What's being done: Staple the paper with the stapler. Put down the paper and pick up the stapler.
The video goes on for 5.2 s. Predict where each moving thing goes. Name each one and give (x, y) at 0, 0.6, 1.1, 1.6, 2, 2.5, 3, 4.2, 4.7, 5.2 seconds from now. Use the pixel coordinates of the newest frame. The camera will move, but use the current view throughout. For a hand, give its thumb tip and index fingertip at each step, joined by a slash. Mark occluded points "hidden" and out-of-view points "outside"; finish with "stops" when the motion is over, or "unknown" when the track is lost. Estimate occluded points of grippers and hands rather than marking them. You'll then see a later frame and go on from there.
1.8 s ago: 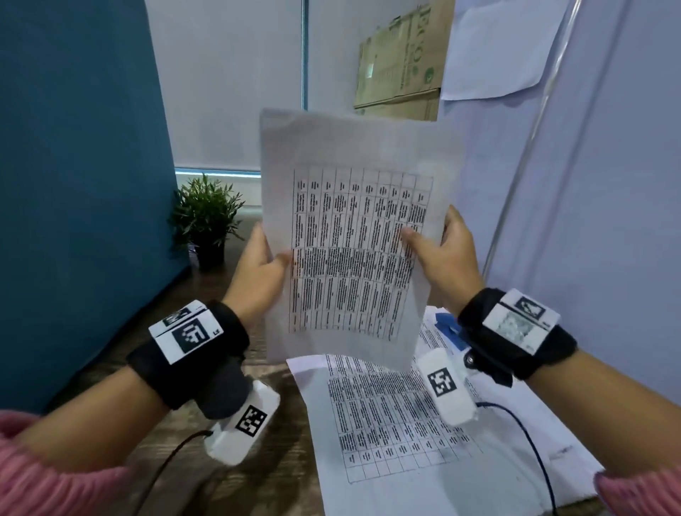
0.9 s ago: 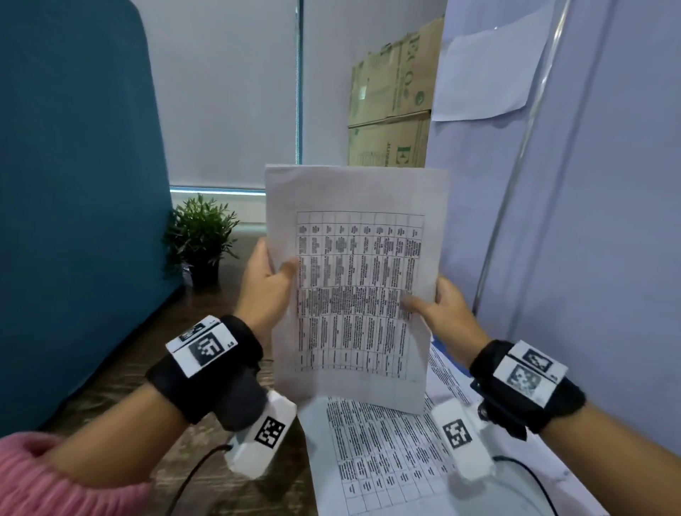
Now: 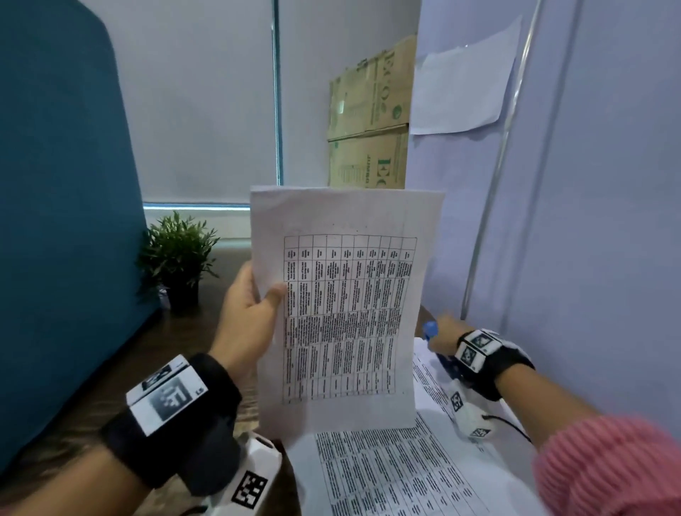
set of printed sheets: (343, 314) (330, 317) (340, 322) (354, 336) (356, 339) (344, 335) (340, 335) (154, 461) (161, 466) (160, 442)
blue stapler: (431, 332) (397, 122) (303, 143) (326, 131) (321, 145) (496, 197) (450, 407) (441, 404) stops
left hand: (282, 279)/(285, 253) (284, 282)/(286, 263) (291, 281)/(297, 266) (307, 293)/(304, 288) (309, 290)/(308, 282) (286, 285)/(287, 260) (279, 284)/(281, 256) (127, 406)/(108, 373) (207, 394)/(207, 367) (345, 505)/(368, 448)
right hand: (428, 338)/(433, 331) (371, 94)/(385, 94) (287, 115)/(298, 134) (302, 106)/(307, 138) (312, 96)/(316, 133) (500, 179)/(512, 175) (427, 416)/(448, 394) (230, 489)/(243, 492) (295, 402)/(303, 405) (408, 507)/(364, 441)

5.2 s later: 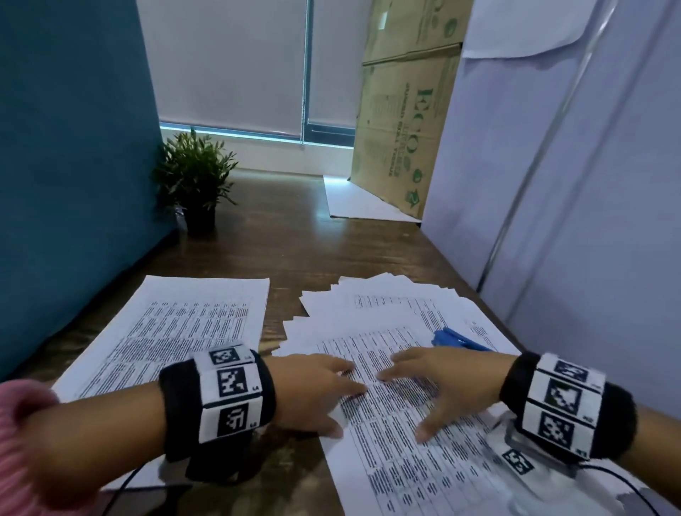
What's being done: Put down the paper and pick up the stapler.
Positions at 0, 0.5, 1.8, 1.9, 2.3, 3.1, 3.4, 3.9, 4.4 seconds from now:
blue stapler: (460, 343) (468, 355) (351, 354) (352, 355) (343, 351) hidden hidden hidden hidden
left hand: (349, 427)/(377, 380) (356, 448)/(382, 395) (330, 479)/(375, 407) (330, 479)/(375, 407) (330, 479)/(374, 408) (329, 481)/(376, 410) (329, 480)/(375, 410) (331, 466)/(373, 402) (328, 422)/(360, 380)
right hand: (411, 437)/(372, 374) (442, 341)/(463, 340) (329, 359)/(351, 349) (327, 358)/(352, 349) (319, 355)/(342, 344) (329, 334)/(317, 333) (322, 335)/(322, 342) (331, 337)/(333, 341) (325, 333)/(326, 338)

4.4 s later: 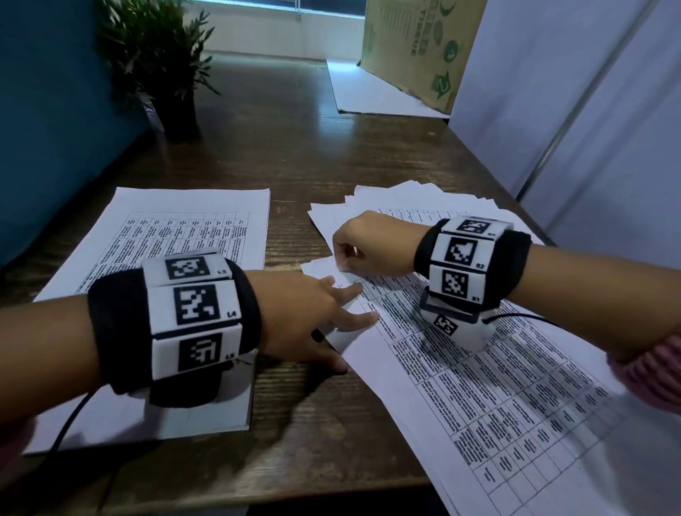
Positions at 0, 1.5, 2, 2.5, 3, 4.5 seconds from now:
blue stapler: hidden hidden hidden hidden (449, 256) (374, 288)
left hand: (352, 360)/(387, 310) (347, 356)/(385, 313) (350, 355)/(385, 316) (347, 356)/(386, 314) (346, 357)/(386, 314) (345, 351)/(374, 336)
right hand: (342, 255)/(343, 261) (342, 257)/(343, 264) (339, 266)/(331, 258) (389, 248)/(387, 253) (407, 226)/(393, 231) (351, 287)/(377, 286)

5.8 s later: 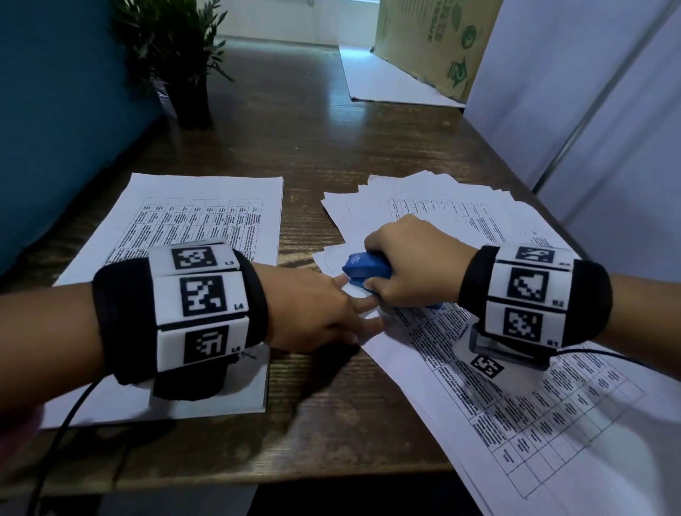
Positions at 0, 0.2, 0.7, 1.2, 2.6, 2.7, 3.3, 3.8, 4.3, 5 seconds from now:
right hand: (362, 276)/(378, 269) (360, 278)/(367, 264) (361, 275)/(384, 272) (351, 276)/(377, 266) (354, 262)/(338, 257) (346, 270)/(335, 270) (357, 258)/(357, 262) (357, 270)/(353, 268) (349, 265)/(351, 269) (334, 249)/(333, 255)

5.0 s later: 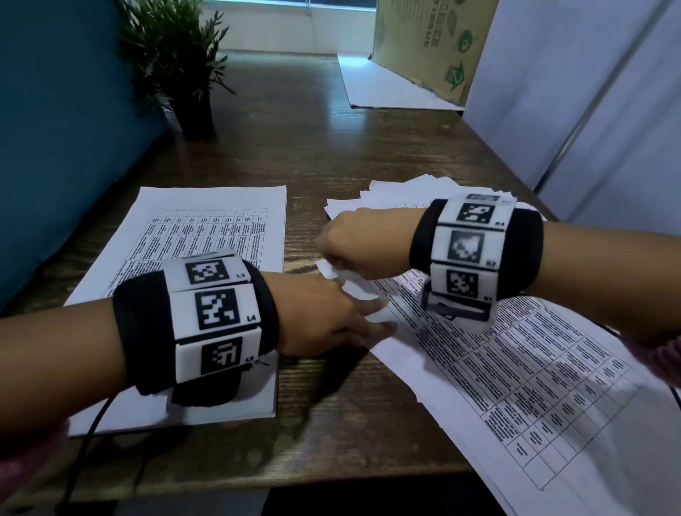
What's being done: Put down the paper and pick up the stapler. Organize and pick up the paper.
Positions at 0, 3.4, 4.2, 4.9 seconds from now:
blue stapler: hidden (426, 247) (451, 257) (555, 246)
set of printed sheets: (495, 360) (495, 360) (486, 341) (459, 296)

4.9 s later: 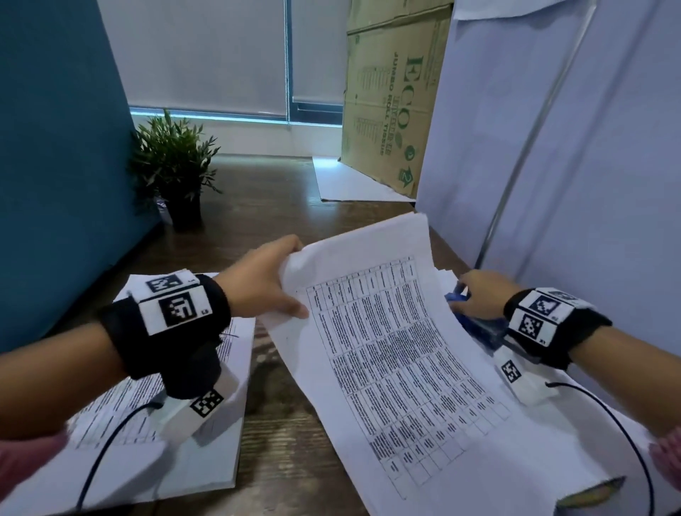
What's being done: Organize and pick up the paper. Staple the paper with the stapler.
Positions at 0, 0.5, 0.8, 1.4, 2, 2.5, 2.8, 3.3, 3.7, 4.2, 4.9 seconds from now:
blue stapler: (476, 317) (518, 332) (518, 332) (518, 332) (518, 332) (518, 332) (518, 332) (518, 332) (507, 330) hidden outside
set of printed sheets: (392, 362) (373, 275) (382, 145) (348, 219) (343, 233) (347, 214) (346, 218) (332, 234) (328, 234) (336, 243) (345, 248)
left hand: (309, 312)/(302, 269) (287, 167)/(266, 107) (286, 152)/(278, 117) (271, 210)/(269, 171) (277, 240)/(262, 209) (260, 144)/(259, 132) (262, 175)/(269, 154) (271, 216)/(268, 175) (277, 214)/(274, 176) stops
right hand: (446, 295)/(461, 296) (428, 233)/(427, 213) (457, 150)/(466, 130) (413, 203)/(426, 175) (403, 237)/(433, 209) (424, 178)/(437, 157) (419, 193)/(430, 169) (472, 270)/(471, 266) (458, 317)/(469, 307) (554, 66)/(572, 61) outside

